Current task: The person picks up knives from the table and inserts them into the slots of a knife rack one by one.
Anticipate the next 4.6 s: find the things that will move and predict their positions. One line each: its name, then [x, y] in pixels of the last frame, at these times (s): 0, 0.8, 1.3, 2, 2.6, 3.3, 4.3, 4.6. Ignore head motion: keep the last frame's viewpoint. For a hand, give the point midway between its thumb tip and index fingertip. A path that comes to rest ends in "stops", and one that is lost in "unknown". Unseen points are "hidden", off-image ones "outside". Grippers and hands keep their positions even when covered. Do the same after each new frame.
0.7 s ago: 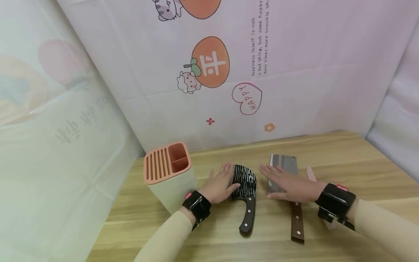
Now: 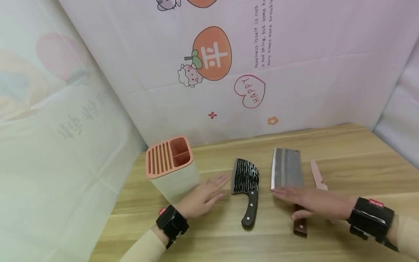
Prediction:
silver cleaver with brown wooden handle: [292, 184] [292, 184] [292, 186] [291, 185] [290, 179] [279, 155] [243, 119] [226, 112]
left hand: [230, 186] [184, 201] [162, 187] [164, 172] stops
right hand: [284, 205] [297, 227] [300, 228] [301, 229] [301, 212] [288, 172] [265, 98] [249, 85]

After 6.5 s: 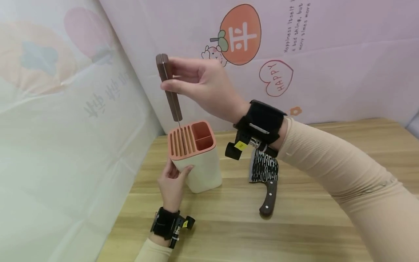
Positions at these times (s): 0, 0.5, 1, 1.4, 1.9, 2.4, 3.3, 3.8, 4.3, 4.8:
silver cleaver with brown wooden handle: [177, 118] [181, 138] [184, 142] [184, 142] [185, 138] stops
black patterned cleaver with dark handle: [268, 179] [268, 179] [268, 179] [268, 179] [268, 179] [268, 179] [268, 179] [268, 179] [277, 182] [277, 181]
left hand: [186, 157] [186, 157] [188, 160] [188, 160] [189, 162] stops
right hand: [168, 78] [175, 114] [180, 126] [181, 127] [191, 137] [216, 173] [275, 216] [279, 213] [279, 210] [279, 209]

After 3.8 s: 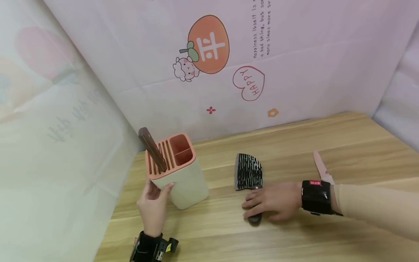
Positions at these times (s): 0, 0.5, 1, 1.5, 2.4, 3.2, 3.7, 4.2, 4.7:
black patterned cleaver with dark handle: [253, 185] [252, 186] [252, 185] [251, 181] [245, 163] [243, 155] [245, 146] [235, 134] [228, 116]
right hand: [260, 217] [259, 214] [259, 213] [260, 207] [255, 179] [253, 147] [252, 132] [244, 111] [244, 88]

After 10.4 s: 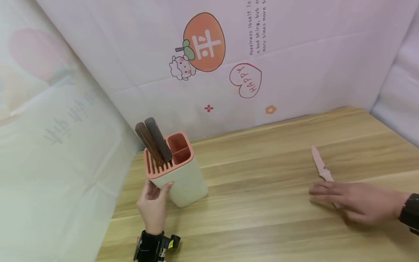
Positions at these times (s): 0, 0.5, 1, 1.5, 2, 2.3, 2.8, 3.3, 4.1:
small pink paring knife: [326, 175] [328, 176] [329, 175] [307, 151] [263, 125] [242, 116] [216, 118] [198, 129] [186, 148]
right hand: [330, 203] [331, 205] [333, 204] [313, 162] [275, 118] [262, 100] [236, 97] [207, 108] [186, 133]

